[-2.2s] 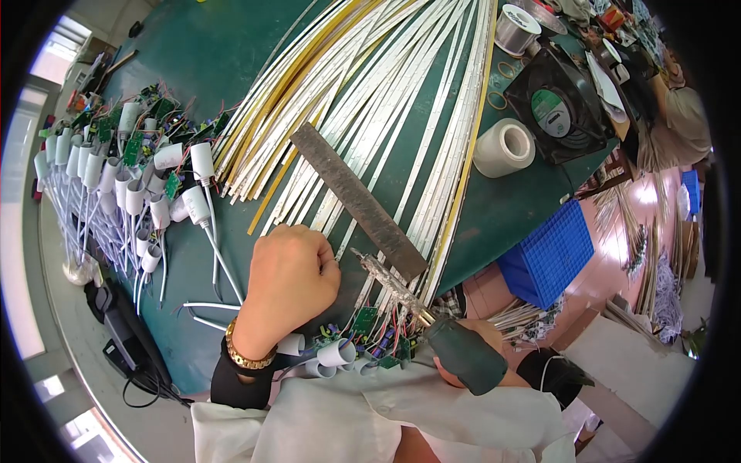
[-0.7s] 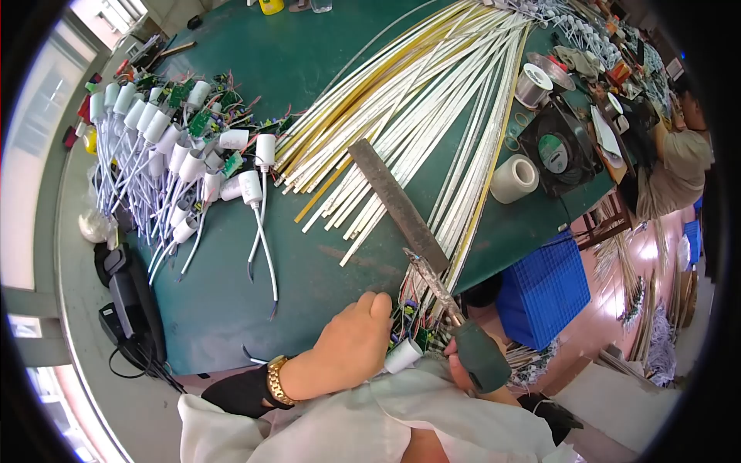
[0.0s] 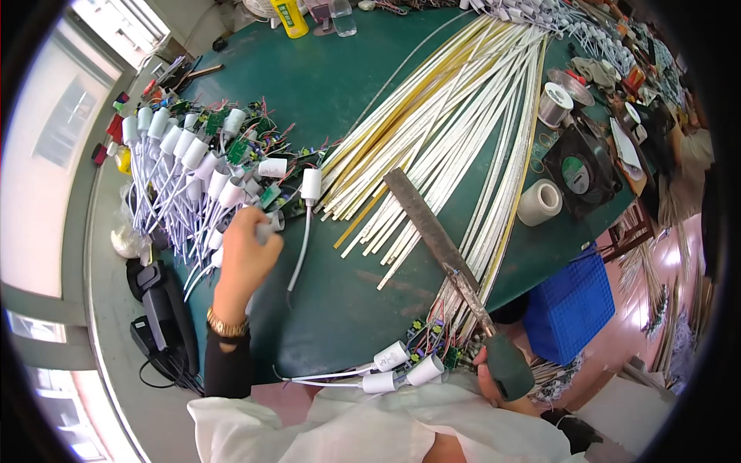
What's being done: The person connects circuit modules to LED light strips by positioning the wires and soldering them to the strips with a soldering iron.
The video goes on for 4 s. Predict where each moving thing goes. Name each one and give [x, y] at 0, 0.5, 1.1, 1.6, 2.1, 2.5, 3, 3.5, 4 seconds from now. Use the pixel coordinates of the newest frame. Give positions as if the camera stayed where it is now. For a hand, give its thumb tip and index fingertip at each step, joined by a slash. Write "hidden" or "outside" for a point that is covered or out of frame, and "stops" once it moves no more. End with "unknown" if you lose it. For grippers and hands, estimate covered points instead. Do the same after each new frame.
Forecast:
green-handled soldering iron: [493, 340] [490, 339] [483, 341] [477, 345] [477, 342] [473, 340] stops
circuit module with white cap and cable: [265, 230] [287, 287] [287, 287] [287, 287] [287, 287] [316, 266] [319, 266] [317, 268] [318, 273]
left hand: [267, 235]/[264, 223] [291, 316]/[280, 291] unknown
right hand: [471, 367]/[476, 360] [469, 365]/[477, 358] [469, 365]/[473, 352] [468, 361]/[469, 351] [466, 361]/[468, 353] [462, 360]/[464, 349] [463, 368]/[463, 365] [457, 372]/[458, 359] [458, 369]/[460, 360]

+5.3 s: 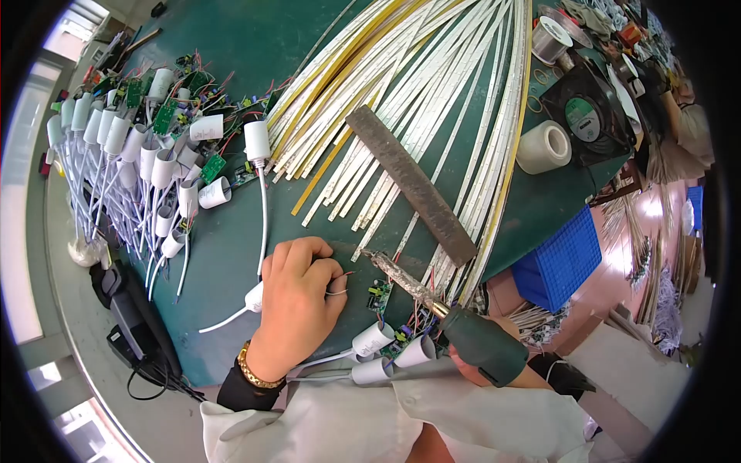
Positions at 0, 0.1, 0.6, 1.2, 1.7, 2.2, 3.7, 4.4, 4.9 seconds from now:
green-handled soldering iron: [454, 319] [456, 318] [463, 320] [460, 325] [458, 324] [464, 325] [457, 319] [475, 320] [467, 316]
left hand: [334, 283]/[335, 277] [334, 284]/[333, 277] [339, 273]/[339, 270] [331, 272]/[330, 269] [328, 268]/[326, 261] [339, 275]/[337, 274] [340, 271]/[337, 273] [339, 270]/[336, 272] [342, 270]/[339, 266]
right hand: [452, 348]/[445, 332] [458, 347]/[448, 334] [447, 362]/[451, 340] [460, 351]/[447, 339] [461, 355]/[453, 338] [472, 343]/[466, 337] [445, 351]/[438, 341] [467, 349]/[466, 340] [457, 360]/[453, 338]

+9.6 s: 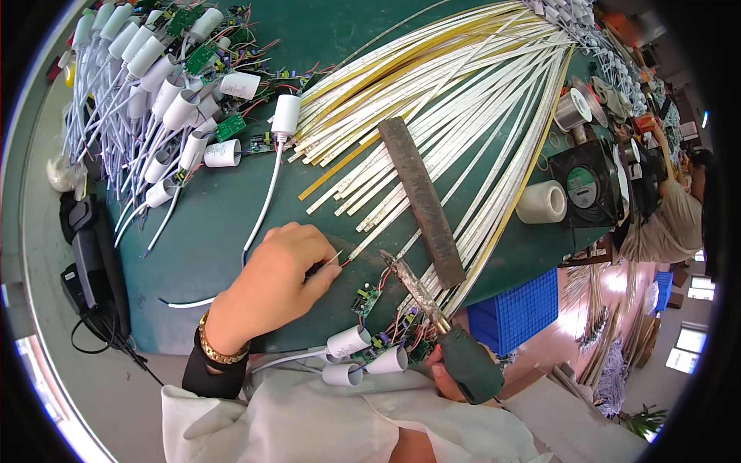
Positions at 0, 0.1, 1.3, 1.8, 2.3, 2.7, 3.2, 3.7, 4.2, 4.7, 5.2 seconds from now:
green-handled soldering iron: [450, 335] [450, 336] [440, 332] [433, 325] [433, 323] [428, 325] [464, 329] [536, 267] [538, 291] [511, 304] [495, 307]
circuit module with white cap and cable: [237, 292] [237, 292] [251, 293] [256, 296] [258, 300] [261, 304] [258, 301] [261, 298] [290, 319] [305, 328] [305, 328]
circuit module with white cap and cable: [286, 115] [286, 115] [286, 115] [286, 115] [286, 115] [286, 115] [286, 115] [286, 115] [286, 115] [282, 128] [212, 296]
white LED strip: [453, 157] [453, 157] [453, 157] [453, 157] [453, 157] [453, 157] [453, 157] [459, 155] [472, 184] hidden hidden
left hand: [330, 272]/[327, 265] [333, 270]/[331, 263] [338, 260]/[341, 259] [337, 259]/[342, 258] unknown
right hand: [424, 368]/[432, 356] [429, 368]/[434, 357] [425, 368]/[423, 363] [421, 366]/[422, 351] [421, 366]/[422, 352] [429, 358]/[423, 341] [436, 361]/[443, 349] [466, 307]/[498, 288] [476, 324]/[508, 296] [461, 331]/[472, 321] [453, 335]/[466, 318]

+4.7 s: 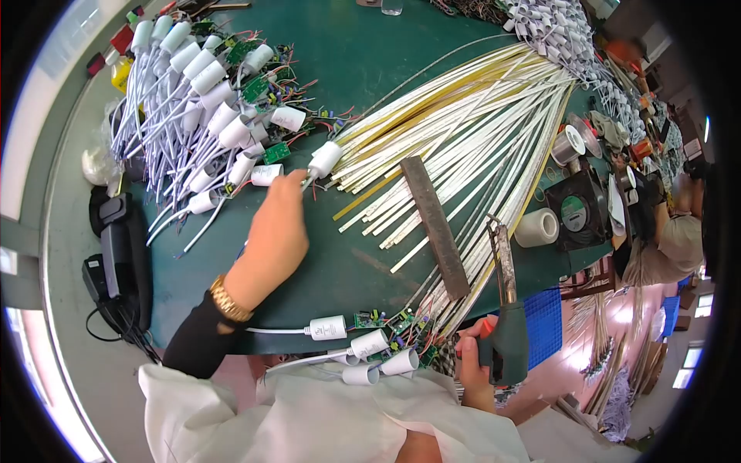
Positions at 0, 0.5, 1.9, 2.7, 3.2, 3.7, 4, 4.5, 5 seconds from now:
green-handled soldering iron: [509, 313] [496, 318] [464, 330] [441, 351] [438, 350] [450, 354] [452, 347] [448, 343] [445, 360]
circuit module with white cap and cable: [325, 159] [253, 292] [319, 285] stops
left hand: [284, 208]/[297, 173] [284, 249]/[278, 217] [383, 274]/[384, 271] stops
right hand: [466, 336]/[476, 329] [459, 344]/[471, 327] [438, 361]/[444, 343] [429, 382]/[433, 371] [432, 376]/[436, 365] [437, 379]/[440, 372] [436, 376]/[439, 370] [436, 373]/[440, 364] [437, 386]/[439, 378]

